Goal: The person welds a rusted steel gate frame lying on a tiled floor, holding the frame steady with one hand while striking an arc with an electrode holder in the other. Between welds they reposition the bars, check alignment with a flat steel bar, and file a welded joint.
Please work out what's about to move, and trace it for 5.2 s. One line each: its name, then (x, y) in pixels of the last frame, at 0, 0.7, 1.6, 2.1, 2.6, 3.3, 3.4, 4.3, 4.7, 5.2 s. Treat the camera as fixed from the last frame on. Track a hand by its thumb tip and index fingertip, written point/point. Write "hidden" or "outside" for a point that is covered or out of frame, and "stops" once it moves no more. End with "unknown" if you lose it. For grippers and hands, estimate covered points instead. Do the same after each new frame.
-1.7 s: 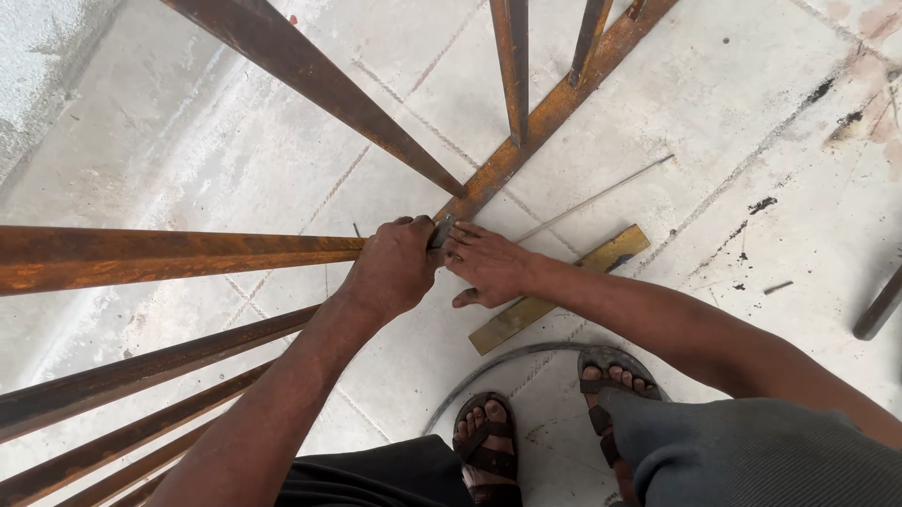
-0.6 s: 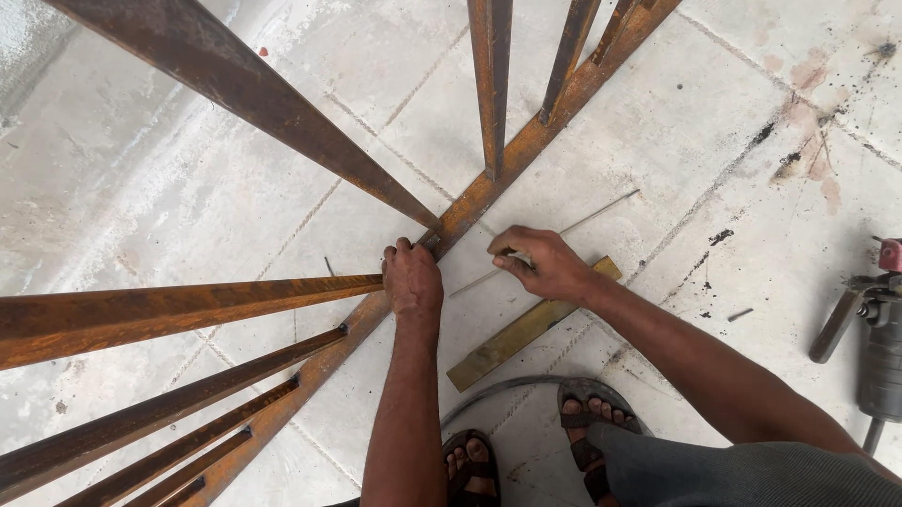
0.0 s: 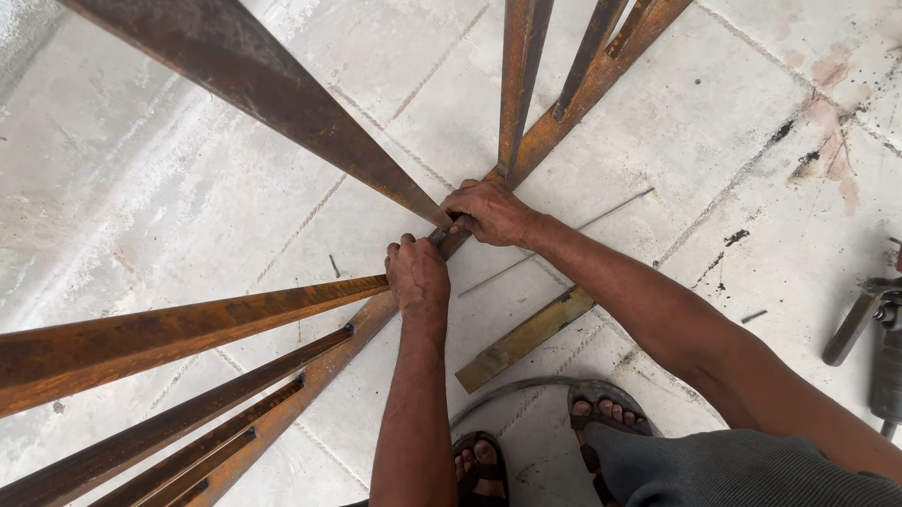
rusty square steel bar: (275, 96) (290, 96) (379, 162) (339, 172) (231, 272) (356, 230) (370, 213) (367, 172) (370, 188) (358, 162)
left hand: (428, 256)/(427, 262) (427, 255)/(425, 259) (442, 244)/(399, 214) (421, 102)/(416, 156) (424, 102)/(431, 168) (427, 114)/(433, 157) (435, 116)/(439, 160) (489, 205)/(452, 246) (472, 200)/(453, 247) (471, 189)/(450, 238)
right hand: (452, 229)/(445, 218) (460, 222)/(444, 212) (465, 224)/(439, 215) (473, 234)/(446, 224) unknown

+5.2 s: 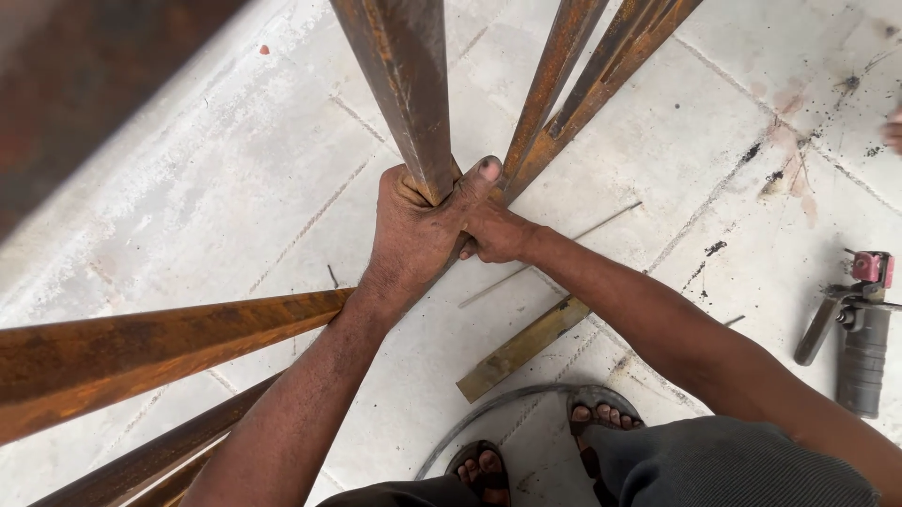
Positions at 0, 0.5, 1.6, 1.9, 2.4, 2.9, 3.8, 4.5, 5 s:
electrode holder with red jaws: (861, 324) (861, 324) (861, 324) (861, 324) (861, 324) (861, 324) (853, 305) (603, 270) (539, 243)
rusty square steel bar: (419, 127) (430, 131) (399, 122) (391, 120) (345, 100) (340, 97) (331, 126) (380, 171) (389, 173)
left hand: (494, 171)/(470, 218) (489, 163)/(468, 217) (490, 167)/(461, 208) (489, 168)/(458, 208) (491, 169)/(455, 210) (486, 169)/(451, 208) (487, 167)/(457, 202) (477, 169)/(451, 200) (474, 164)/(452, 196)
right hand: (462, 246)/(436, 222) (461, 248)/(434, 219) (465, 257)/(437, 215) (464, 259)/(442, 210) (459, 255)/(466, 234) (456, 271)/(454, 248) (805, 303)/(836, 312) (590, 283)/(591, 277) (512, 265)/(540, 242)

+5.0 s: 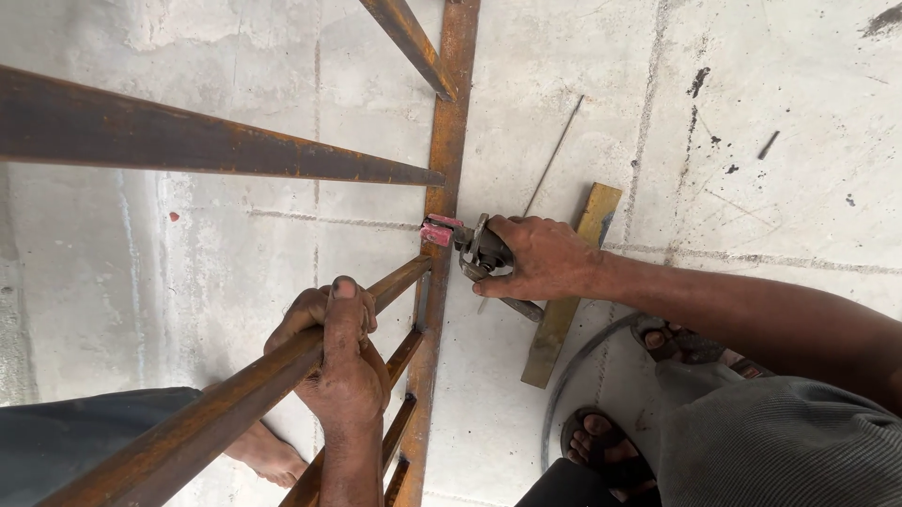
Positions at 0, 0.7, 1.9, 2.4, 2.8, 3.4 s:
rusty square steel bar: (268, 380) (285, 363) (285, 366) stops

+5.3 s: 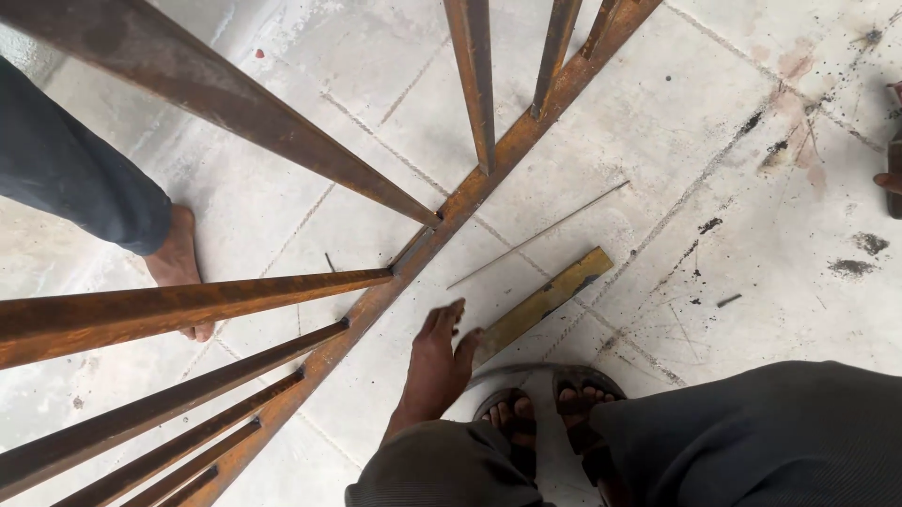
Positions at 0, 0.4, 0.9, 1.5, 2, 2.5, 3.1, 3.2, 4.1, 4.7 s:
electrode holder with red jaws: (894, 158) outside hidden hidden hidden outside stops
small steel spacer piece: (410, 248) (432, 238) (432, 234) (424, 242) (473, 310) (486, 224) hidden hidden (468, 189) (471, 188)
rusty square steel bar: (474, 77) (474, 77) (474, 77) (474, 77) (474, 77) (474, 77) (474, 77) (474, 77) (456, 31) (462, 34)
left hand: (478, 334)/(462, 302) (428, 264)/(418, 247) (426, 259)/(415, 244) (416, 265)/(409, 245) (467, 316)/(462, 316) (475, 236)/(475, 219) (469, 209)/(461, 190) (468, 209)/(460, 191) (464, 212)/(457, 199) (468, 213)/(459, 199)
right hand: (830, 167)/(878, 151) (858, 228)/outside (839, 255)/(837, 177) (644, 259)/(632, 212) (616, 251)/(615, 236) (566, 205)/(545, 186) (542, 192)/(522, 174) (543, 191)/(522, 172) (485, 181)/(478, 171) (489, 182)/(477, 167)

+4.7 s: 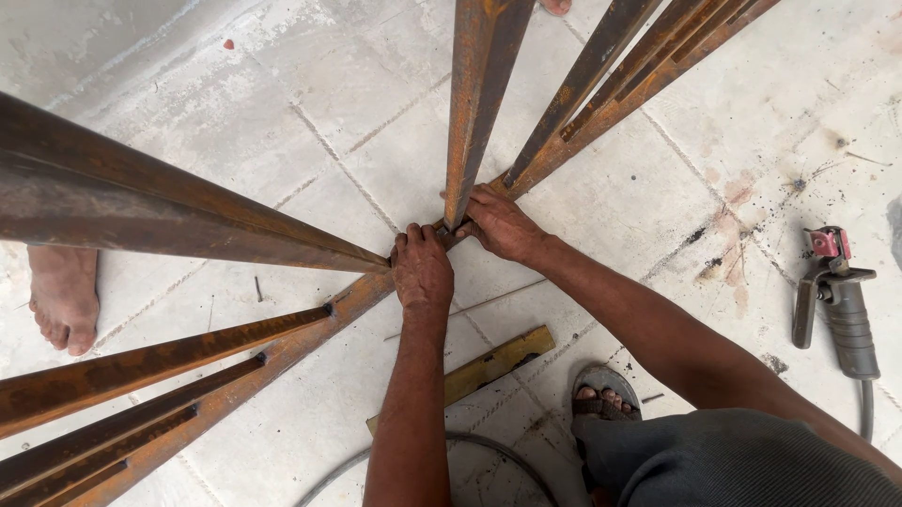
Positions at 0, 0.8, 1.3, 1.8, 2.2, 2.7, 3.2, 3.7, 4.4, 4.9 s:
flat yellowish steel bar: (465, 380) (601, 324) (507, 320) (467, 312) (466, 311) (476, 311) (491, 308) (608, 285) (622, 266) (594, 271)
small steel spacer piece: (441, 232) hidden hidden hidden hidden hidden hidden hidden (433, 231) (390, 256)
rusty square steel bar: (475, 101) (472, 107) (473, 96) (482, 94) (485, 99) (481, 84) (470, 64) (465, 93) (458, 111) (458, 111)
left hand: (434, 257)/(428, 241) (450, 241)/(442, 216) (454, 234)/(435, 203) (449, 230)/(426, 180) (449, 236)/(427, 187) (448, 235)/(426, 183) (458, 227)/(432, 180) (443, 235)/(425, 185) (422, 253)/(424, 237) (433, 255)/(423, 235)
right hand: (462, 232)/(452, 215) (609, 348)/(595, 354) (507, 325)/(494, 325) (459, 313)/(453, 317) (452, 309)/(452, 312) (467, 311)/(465, 316) (475, 307)/(476, 312) (600, 295)/(611, 303) (619, 285)/(626, 257) (561, 276)/(562, 249)

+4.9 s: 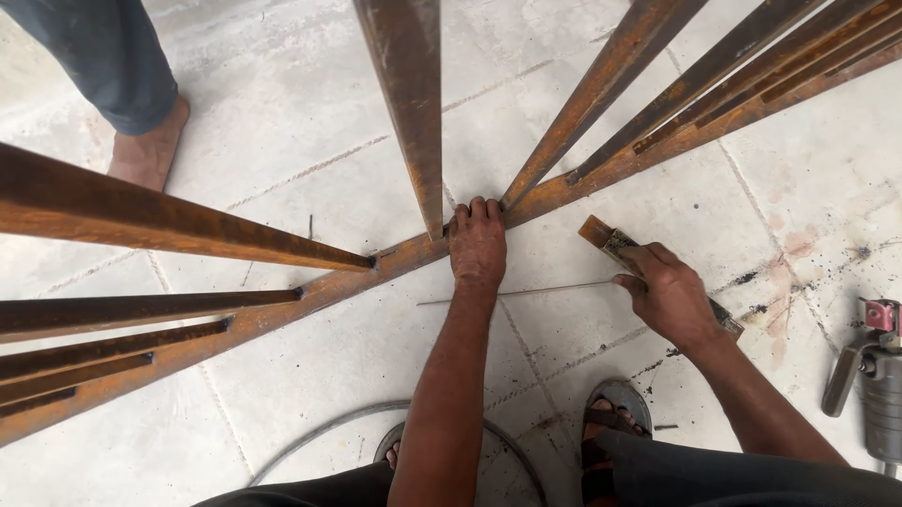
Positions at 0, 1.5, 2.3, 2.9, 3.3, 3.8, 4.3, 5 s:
flat yellowish steel bar: (661, 279) (680, 275) (678, 305) (562, 302) (528, 303) (533, 304) (526, 304) (684, 267)
rusty square steel bar: (592, 96) (593, 80) (599, 56) (600, 62) (594, 60) (599, 54) (590, 48) (583, 61)
left hand: (490, 235)/(486, 213) (565, 193)/(536, 184) (554, 195)/(536, 199) (554, 188)/(532, 196) (547, 192)/(531, 198) (553, 189)/(538, 192) (553, 189)/(540, 194) (541, 192)/(523, 198)
right hand: (617, 281)/(623, 256) (525, 212)/(523, 211) (668, 297)/(652, 288) (538, 285)/(530, 291) (535, 280)/(529, 287) (506, 281)/(505, 295) (509, 280)/(508, 292) (562, 252)/(559, 206)

